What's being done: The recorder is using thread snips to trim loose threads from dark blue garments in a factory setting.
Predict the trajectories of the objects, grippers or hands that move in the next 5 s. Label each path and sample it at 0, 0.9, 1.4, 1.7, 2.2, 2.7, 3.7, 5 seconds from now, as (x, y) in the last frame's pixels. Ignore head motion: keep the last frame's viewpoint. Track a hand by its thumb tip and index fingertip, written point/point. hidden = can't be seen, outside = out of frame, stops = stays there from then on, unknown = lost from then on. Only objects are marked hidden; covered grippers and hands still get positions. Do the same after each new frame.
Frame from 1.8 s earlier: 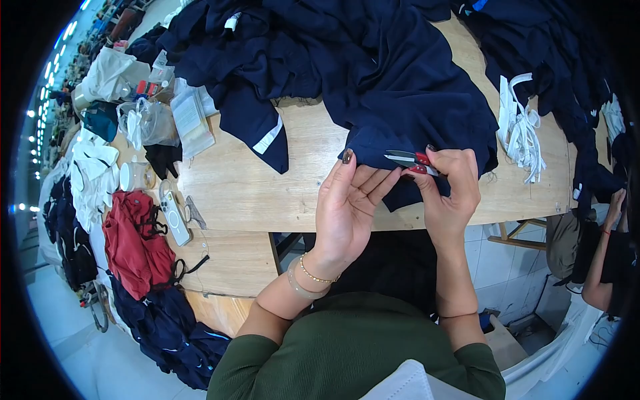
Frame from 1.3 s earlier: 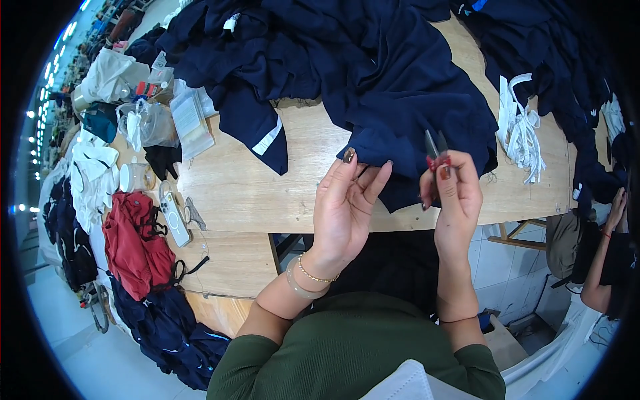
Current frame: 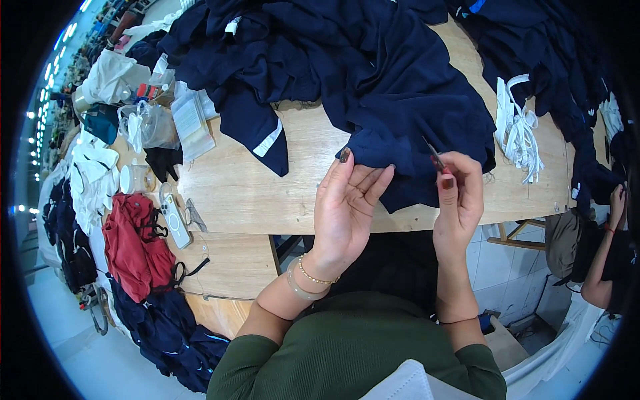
red-handled thread snips: (437, 160) (416, 174) (448, 171) (438, 159) (429, 187) (451, 153) (436, 178) (432, 162)
left hand: (342, 155)/(364, 148) (344, 157)/(368, 147) (371, 169)/(380, 151) (389, 179)/(389, 156) (363, 161)/(372, 146) (381, 162)/(362, 131) (372, 152)/(390, 155) (373, 152)/(393, 155)
right hand: (436, 174)/(437, 160) (407, 179)/(424, 164) (412, 172)/(429, 138) (411, 140)/(412, 140) (401, 179)/(419, 147) (423, 141)/(419, 151) (405, 170)/(406, 145) (423, 170)/(440, 160)

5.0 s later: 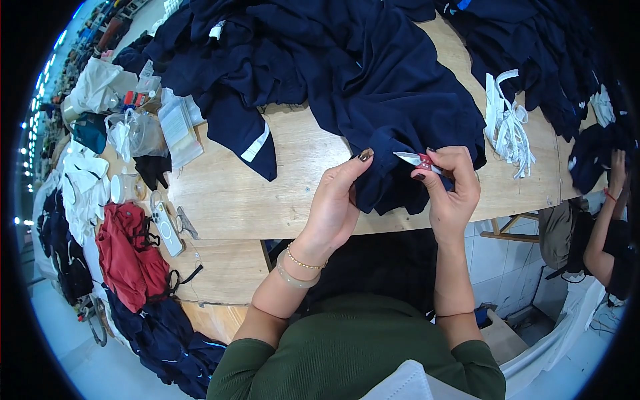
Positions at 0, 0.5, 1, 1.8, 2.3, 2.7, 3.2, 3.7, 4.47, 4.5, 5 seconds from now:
red-handled thread snips: (421, 162) (408, 167) (415, 168) (413, 166) (441, 206) (497, 168) (509, 99) (519, 129) (528, 180) (533, 181) (557, 149)
navy garment with white trim: (408, 122) (406, 122) (408, 122) (406, 122) (393, 142) (389, 147) (403, 138) (410, 121) (429, 144) (431, 144) (413, 156)
left hand: (361, 154)/(381, 156) (360, 155)/(380, 152) (363, 155)/(384, 157) (361, 158)/(380, 163) (281, 132)/(293, 126) (269, 134)/(272, 125) (311, 128)/(316, 118) (431, 173)/(440, 141) (348, 87)/(338, 74) (345, 82)/(336, 73) (235, 94)/(241, 86)
right hand: (413, 171)/(429, 159) (400, 177)/(418, 163) (405, 176)/(422, 163) (415, 170)/(425, 158) (416, 199)/(431, 197) (478, 158)/(478, 158) (496, 94)/(488, 95) (469, 151)/(466, 134) (514, 169)/(512, 163) (520, 169)/(519, 163) (546, 135)/(546, 142)

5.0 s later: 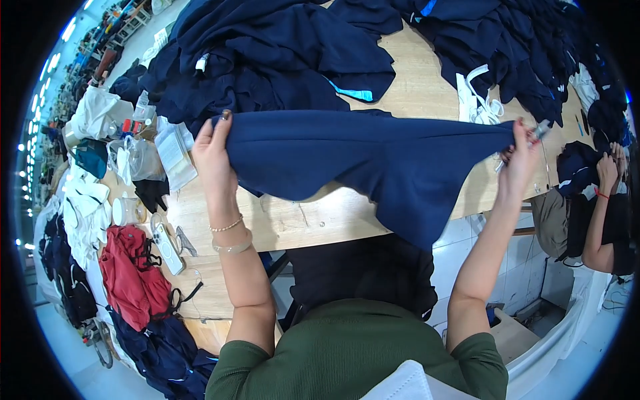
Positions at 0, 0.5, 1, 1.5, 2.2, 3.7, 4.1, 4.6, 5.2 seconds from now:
red-handled thread snips: (534, 134) (503, 130) (354, 160) (442, 90) hidden hidden hidden hidden (401, 142)
navy garment with white trim: (385, 160) (362, 163) (334, 168) (333, 161) (236, 82) (220, 40) (336, 59) (537, 146) (561, 125)
left hand: (223, 118)/(227, 111) (251, 119)/(259, 116) (259, 120)/(271, 120) (261, 115)/(278, 117) unknown
right hand: (521, 122)/(522, 129) (492, 117)/(489, 126) (353, 161)/(345, 135) (432, 87)/(429, 96) (453, 93)/(442, 87) (399, 42)/(392, 45) (410, 54)/(400, 55) (573, 87)/(565, 70) (561, 121)/(576, 128)

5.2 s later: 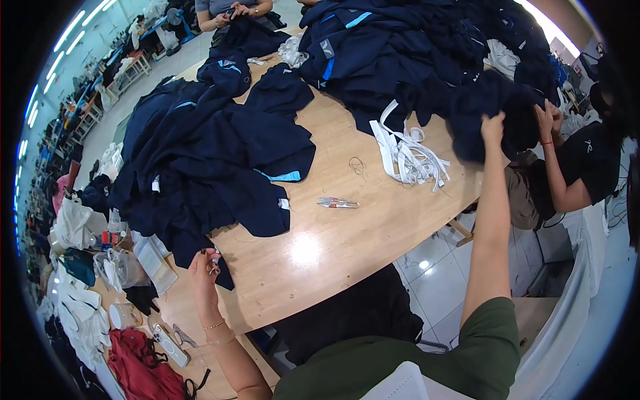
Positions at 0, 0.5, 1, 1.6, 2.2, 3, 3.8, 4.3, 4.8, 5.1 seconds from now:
red-handled thread snips: (338, 203) (338, 203) (335, 202) (378, 196) (371, 183) hidden hidden (354, 225) (336, 225) (337, 224)
navy garment with white trim: (478, 115) (462, 138) stops
navy shorts with light blue stripes: (265, 142) (265, 142) (235, 146) (299, 179) (305, 171) (303, 232) (315, 266) stops
left hand: (201, 253)/(209, 253) (213, 247)/(218, 242) (137, 164)/(123, 166) (304, 257)/(303, 235) (280, 219)/(276, 204) (180, 241)/(176, 241) (284, 235)/(285, 224) (301, 243)/(300, 232) (308, 244)/(307, 231) (307, 245)/(306, 231)
right hand: (478, 110)/(496, 106) (423, 142)/(426, 133) (340, 210)/(340, 202) (367, 203)/(364, 197) (365, 208)/(355, 179) (392, 97)/(389, 93) (271, 171)/(272, 163) (341, 237)/(348, 225) (329, 237)/(335, 220) (330, 237)/(336, 220)

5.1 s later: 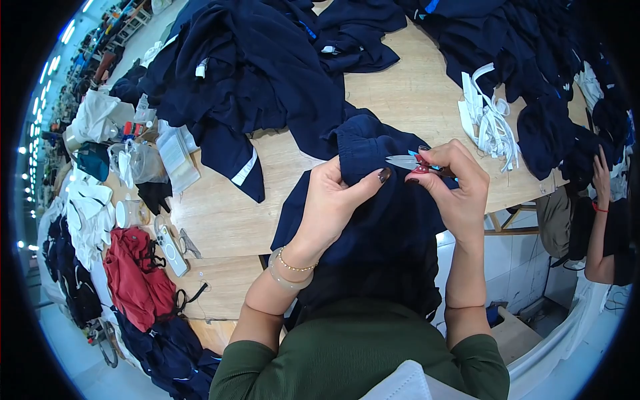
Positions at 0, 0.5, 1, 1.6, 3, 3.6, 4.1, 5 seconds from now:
red-handled thread snips: (417, 163) (500, 155) (381, 138) (320, 102) (397, 90) (376, 100) (428, 150) (391, 158)
navy shorts with light blue stripes: (375, 205) (373, 188) (361, 49) (234, 66) (372, 193) (371, 195) (379, 192) (370, 203)
left hand: (382, 174)/(385, 158) (368, 114)/(362, 126) unknown
right hand: (410, 175)/(424, 158) (464, 153)/(474, 145) (389, 135)/(354, 97) (325, 97)/(263, 71) (372, 106)/(390, 106) (365, 106)/(369, 95) (421, 156)/(421, 136) (391, 169)/(389, 149)

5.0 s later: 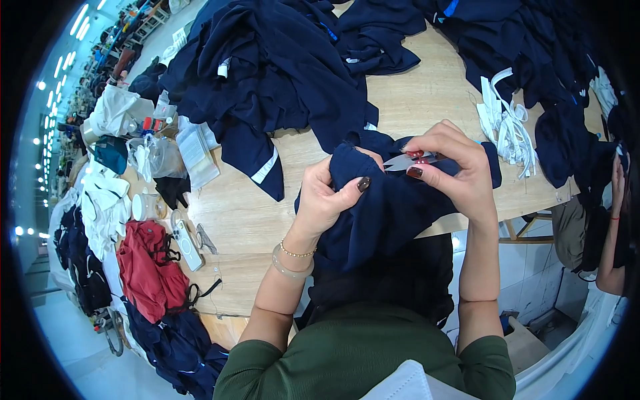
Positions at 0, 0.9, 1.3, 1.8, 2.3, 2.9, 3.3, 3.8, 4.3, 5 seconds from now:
red-handled thread snips: (412, 160) (408, 162) (419, 145) (407, 172) (482, 125) (407, 168) (401, 169) (389, 165) (390, 164) (452, 132)
left hand: (365, 182)/(371, 170) (366, 189)/(372, 174) (369, 188)/(367, 174) (365, 196)/(368, 181) (367, 196)/(367, 184) (371, 189)/(362, 175) (372, 192)/(363, 174) (372, 188)/(355, 164) (381, 180)/(373, 167) (373, 160)/(374, 158)
right hand: (413, 171)/(411, 151) (408, 172)/(406, 154) (421, 159)/(418, 142) (389, 171)/(386, 161) (457, 126)/(456, 120) (405, 180)/(410, 160) (399, 180)/(403, 162) (383, 178)/(385, 162) (387, 175)/(391, 159) (445, 140)/(448, 125)

